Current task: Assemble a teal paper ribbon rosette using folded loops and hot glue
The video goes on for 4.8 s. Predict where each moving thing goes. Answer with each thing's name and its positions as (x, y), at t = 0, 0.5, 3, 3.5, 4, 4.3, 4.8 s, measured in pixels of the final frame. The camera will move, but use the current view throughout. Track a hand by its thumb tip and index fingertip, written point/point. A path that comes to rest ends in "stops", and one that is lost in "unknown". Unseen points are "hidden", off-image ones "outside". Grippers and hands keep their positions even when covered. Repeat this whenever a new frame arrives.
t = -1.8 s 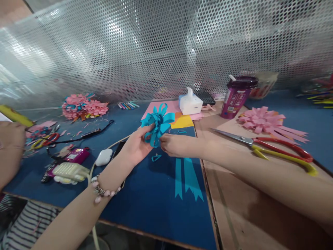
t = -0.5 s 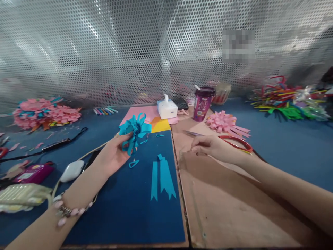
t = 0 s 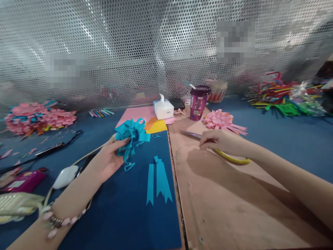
teal paper loop rosette: (132, 136) (129, 135) (128, 150) stops
yellow hot glue gun: hidden (16, 149) (92, 108) (134, 96) (147, 98) (155, 98) (158, 96)
left hand: (130, 140)/(128, 139) (132, 141)/(131, 137) (60, 86)/(49, 79) (120, 61)/(108, 50) (169, 135)/(165, 137) (163, 158)/(155, 150) (155, 158)/(155, 150)
right hand: (200, 147)/(202, 149) (202, 146)/(201, 148) (180, 146)/(170, 136) unknown

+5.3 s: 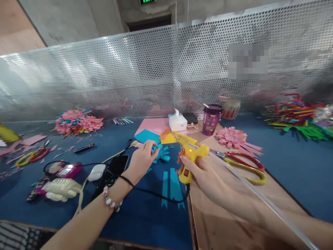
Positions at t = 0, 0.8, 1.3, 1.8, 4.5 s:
yellow hot glue gun: (190, 153) (192, 168) (194, 166) (193, 166) (92, 141)
right hand: (182, 156)/(180, 160) (181, 169)/(182, 179) stops

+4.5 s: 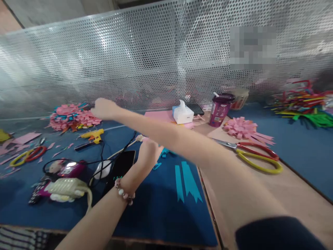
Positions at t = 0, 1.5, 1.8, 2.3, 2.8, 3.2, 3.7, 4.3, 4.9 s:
teal paper loop rosette: (165, 152) (171, 129) (177, 123) (177, 127) stops
small teal paper loop flower: hidden (154, 133) (163, 135) (167, 135) (170, 132) (171, 132) stops
left hand: (166, 139)/(163, 139) (160, 133)/(155, 127) (166, 139)/(163, 131) (167, 140)/(163, 132) (169, 141)/(164, 133) (170, 141)/(165, 134) (171, 141)/(165, 133) (171, 141)/(165, 133) (172, 139)/(169, 138)

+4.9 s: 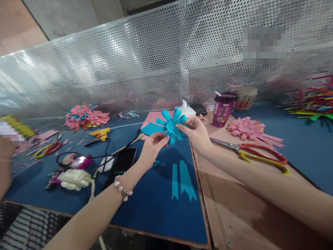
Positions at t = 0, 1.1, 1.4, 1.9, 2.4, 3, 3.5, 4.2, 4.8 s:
teal paper loop rosette: (172, 126) (172, 126) (172, 127) (173, 135) (175, 123) (171, 136) (173, 140) stops
small teal paper loop flower: (170, 128) (170, 129) (169, 130) (168, 139) (162, 135) (167, 137) stops
left hand: (169, 137)/(167, 137) (168, 136)/(169, 137) (163, 133)/(166, 137) (169, 136)/(166, 132) (155, 127)/(159, 130) (169, 138)/(165, 129) (172, 142)/(163, 127) stops
right hand: (177, 125)/(186, 123) (176, 126)/(186, 124) (176, 126)/(185, 124) (176, 135)/(182, 125) (181, 127)/(182, 121) (183, 152)/(177, 154) (174, 132)/(177, 116) (174, 136)/(176, 117) (174, 135)/(177, 117)

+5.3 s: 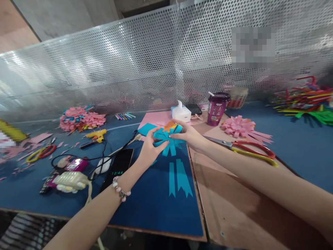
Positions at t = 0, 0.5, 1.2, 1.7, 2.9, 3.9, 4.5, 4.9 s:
teal paper loop rosette: (169, 138) (169, 138) (168, 136) (164, 134) (178, 152) (179, 151) (175, 151) (175, 151)
small teal paper loop flower: (165, 138) (166, 138) (165, 136) (162, 135) (178, 152) (179, 151) (175, 152) (175, 152)
left hand: (169, 141)/(161, 128) (169, 141)/(161, 128) (167, 140)/(161, 128) (158, 139)/(156, 125) (191, 206)/(189, 177) (186, 193)/(185, 175) (184, 195)/(189, 180) (183, 195)/(189, 180)
right hand: (169, 137)/(171, 120) (170, 136)/(173, 118) (170, 137)/(169, 120) (173, 136)/(166, 127) (185, 161)/(181, 156) (194, 153)/(187, 151) (198, 148)/(187, 140) (192, 151)/(184, 147)

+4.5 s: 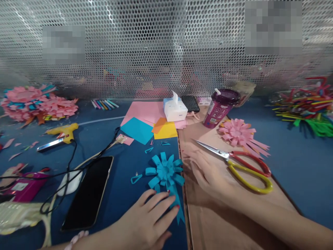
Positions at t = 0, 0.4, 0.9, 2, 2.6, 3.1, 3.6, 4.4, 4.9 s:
teal notched paper strip: (159, 179) (159, 179) (159, 179) (159, 179) (156, 204) (154, 202) (153, 206) (154, 200) (153, 194)
left hand: (173, 232)/(179, 209) (171, 232)/(179, 209) (169, 231)/(178, 211) (148, 181)/(150, 171) (161, 211)/(156, 167) (158, 210)/(154, 159) (157, 216)/(157, 162) (159, 211)/(158, 160) (158, 207)/(156, 160)
right hand: (193, 165)/(181, 155) (185, 168)/(177, 163) (185, 167)/(177, 163) (186, 205)/(175, 199) (179, 216)/(170, 200) (175, 218)/(167, 201) (175, 221)/(166, 206) (175, 218)/(166, 209) (178, 221)/(174, 207)

